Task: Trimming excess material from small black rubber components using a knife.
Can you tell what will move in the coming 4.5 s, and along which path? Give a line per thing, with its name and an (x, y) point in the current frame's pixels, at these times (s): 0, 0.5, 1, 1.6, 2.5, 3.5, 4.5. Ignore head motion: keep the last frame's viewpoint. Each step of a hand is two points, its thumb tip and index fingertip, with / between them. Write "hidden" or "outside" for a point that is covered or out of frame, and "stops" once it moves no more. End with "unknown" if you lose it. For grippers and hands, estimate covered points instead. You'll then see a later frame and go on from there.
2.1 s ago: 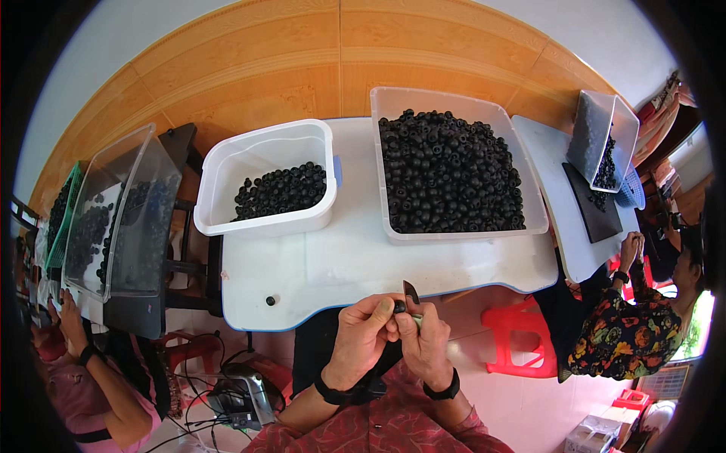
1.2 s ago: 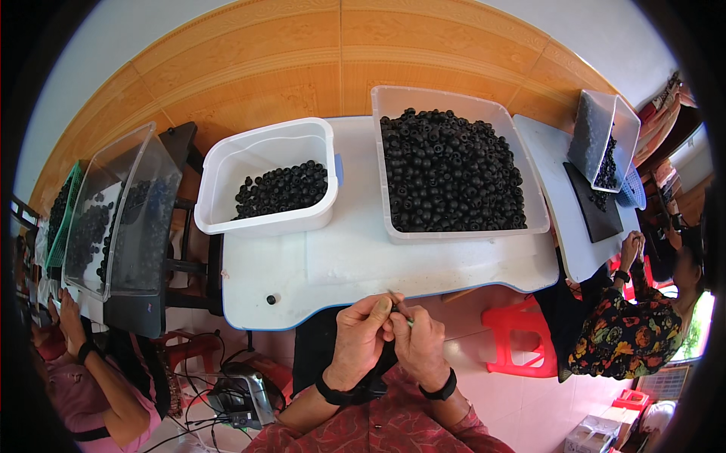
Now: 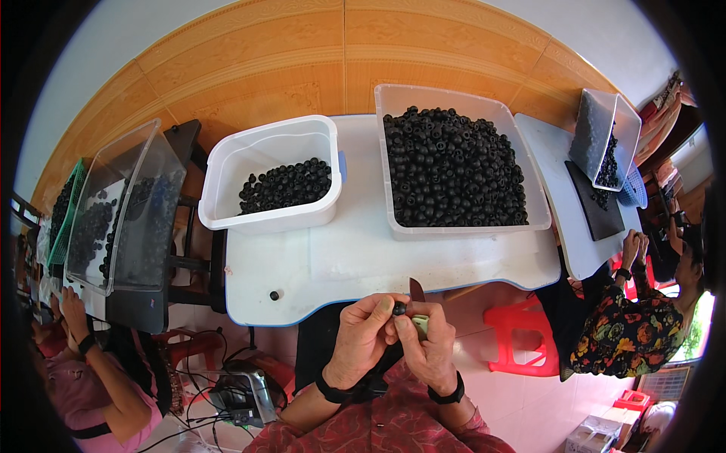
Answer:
small knife with pale green handle: (419, 313) (412, 313) (408, 313) (423, 312) (452, 316) (454, 320) (428, 319)
small black rubber component: (398, 308) (396, 307) (397, 308) (398, 307) (419, 319) (423, 320) (415, 314)
left hand: (383, 300)/(402, 299) (382, 301)/(398, 299) (382, 300)/(399, 297) (384, 298)/(401, 295) (408, 313)/(422, 306) (412, 317)/(425, 306) (403, 312)/(414, 302)
right hand: (400, 319)/(408, 313) (394, 318)/(405, 314) (392, 317)/(403, 316) (403, 314)/(408, 313) (430, 322)/(428, 320) (428, 328)/(434, 317) (413, 324)/(423, 318)

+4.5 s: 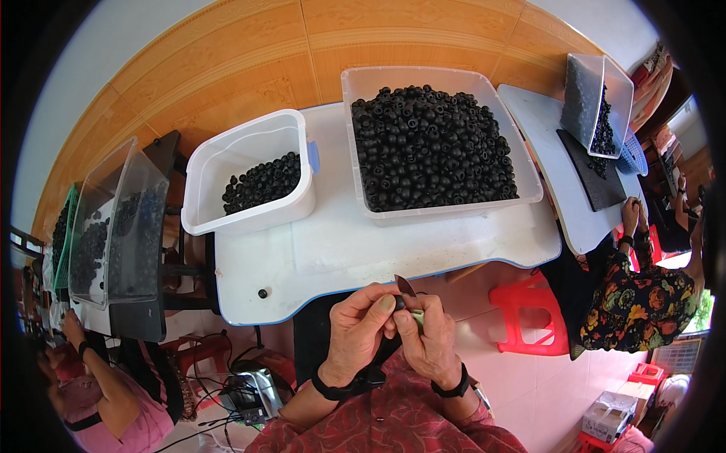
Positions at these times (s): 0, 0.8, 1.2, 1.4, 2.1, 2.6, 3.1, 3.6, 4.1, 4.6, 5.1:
small knife with pale green handle: (414, 307) (403, 305) (398, 301) (397, 301) (406, 298) (399, 300) (419, 300) stops
left hand: (385, 301)/(397, 290) (379, 292)/(393, 284) (374, 290)/(389, 282) (373, 289)/(388, 282) (376, 288)/(392, 283) (376, 290)/(390, 282) (375, 290)/(391, 284) (379, 296)/(397, 289) (382, 299)/(399, 291) (377, 295)/(395, 290) (377, 295)/(393, 291)
right hand: (397, 313)/(409, 306) (390, 307)/(401, 310) (387, 304)/(401, 312) (386, 304)/(400, 311) (389, 304)/(403, 306) (386, 303)/(399, 306) (391, 306)/(401, 302) (405, 309)/(405, 301) (406, 311)/(407, 303) (402, 311)/(403, 305) (396, 310)/(401, 304)

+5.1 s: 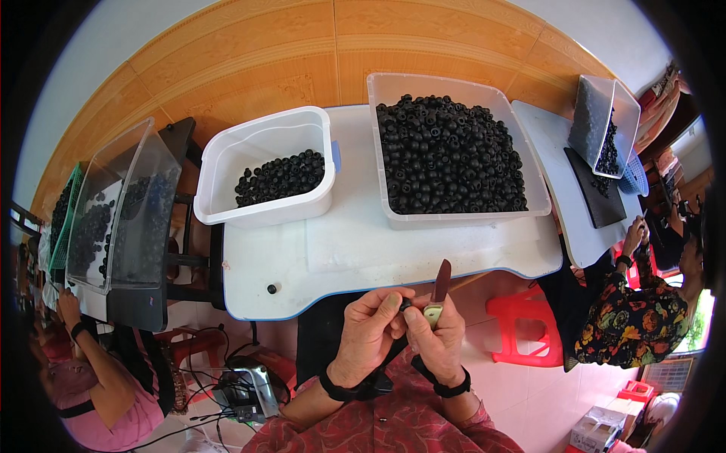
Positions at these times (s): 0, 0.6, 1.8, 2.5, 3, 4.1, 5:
small knife with pale green handle: (437, 304) (439, 300) (408, 305) (411, 305) (407, 312) (433, 298) (446, 287)
left hand: (393, 295)/(408, 292) (397, 298)/(412, 293) (380, 293)/(395, 290) (381, 293)/(396, 291) (381, 290)/(397, 289) (388, 291)/(404, 290) (367, 173)/(360, 158)
right hand: (410, 311)/(414, 306) (417, 308)/(417, 306) (391, 313)/(404, 308) (394, 310)/(403, 309) (393, 310)/(402, 309) (411, 306)/(410, 300) (424, 292)/(427, 287)

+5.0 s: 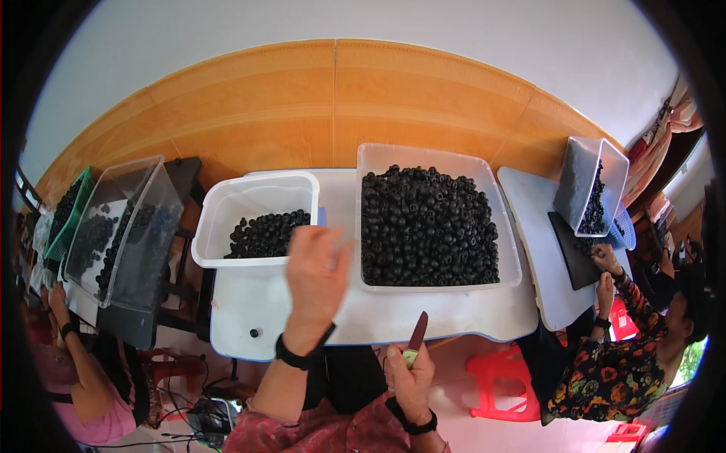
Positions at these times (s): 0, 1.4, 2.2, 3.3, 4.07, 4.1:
small knife with pale green handle: (413, 349) (425, 343) (418, 348) (397, 347) stops
left hand: (346, 244)/(341, 230) (383, 321)/(396, 322) (379, 334)/(393, 331) stops

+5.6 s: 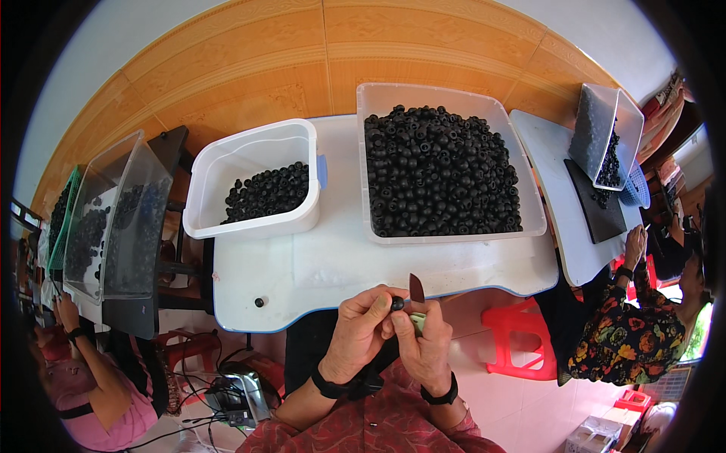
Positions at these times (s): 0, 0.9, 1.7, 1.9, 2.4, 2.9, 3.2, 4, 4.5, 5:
small knife with pale green handle: (417, 309) (411, 308) (431, 310) (430, 312) (431, 311) (424, 310) (432, 308) (440, 302) (444, 294) (446, 297)
small black rubber component: hidden hidden hidden hidden hidden hidden hidden hidden (416, 265) (406, 281)
left hand: (383, 295)/(401, 295) (386, 296)/(401, 292) (386, 300)/(406, 298) (383, 300)/(403, 298) (382, 300)/(404, 298) (293, 229)/(294, 214) (298, 189)/(289, 181) (421, 221)/(417, 214) (408, 270)/(419, 252) (399, 287)/(407, 265)
right hand: (395, 316)/(407, 309) (392, 311)/(404, 313) (411, 312)/(410, 311) (410, 314)/(406, 312) (408, 313)/(407, 312) (400, 314)/(403, 312) (408, 310)/(411, 309) (417, 304)/(419, 304) (420, 296)/(423, 293) (422, 299)/(426, 295)

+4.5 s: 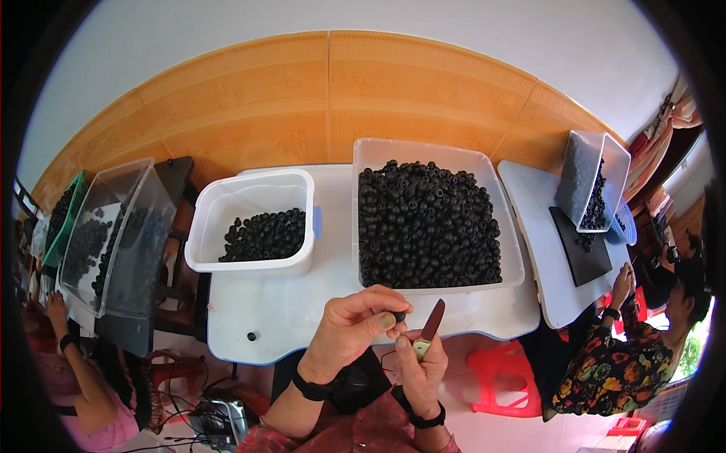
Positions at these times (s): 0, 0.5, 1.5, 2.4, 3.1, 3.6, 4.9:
small knife with pale green handle: (424, 340) (426, 342) (428, 345) (423, 347) (426, 347) (424, 348) (405, 349)
small black rubber component: (398, 315) (389, 327) (394, 344) stops
left hand: (390, 319)/(401, 303) (383, 332)/(391, 313) (392, 351)/(397, 334) (385, 344)/(394, 331) (391, 349)/(400, 335) (390, 345)/(400, 336) (387, 339)/(396, 336)
right hand: (402, 340)/(405, 338) (404, 343)/(407, 340) (408, 345)/(407, 344) (403, 347)/(404, 345) (405, 350)/(403, 348) (405, 352)/(401, 350) (389, 353)/(396, 346)

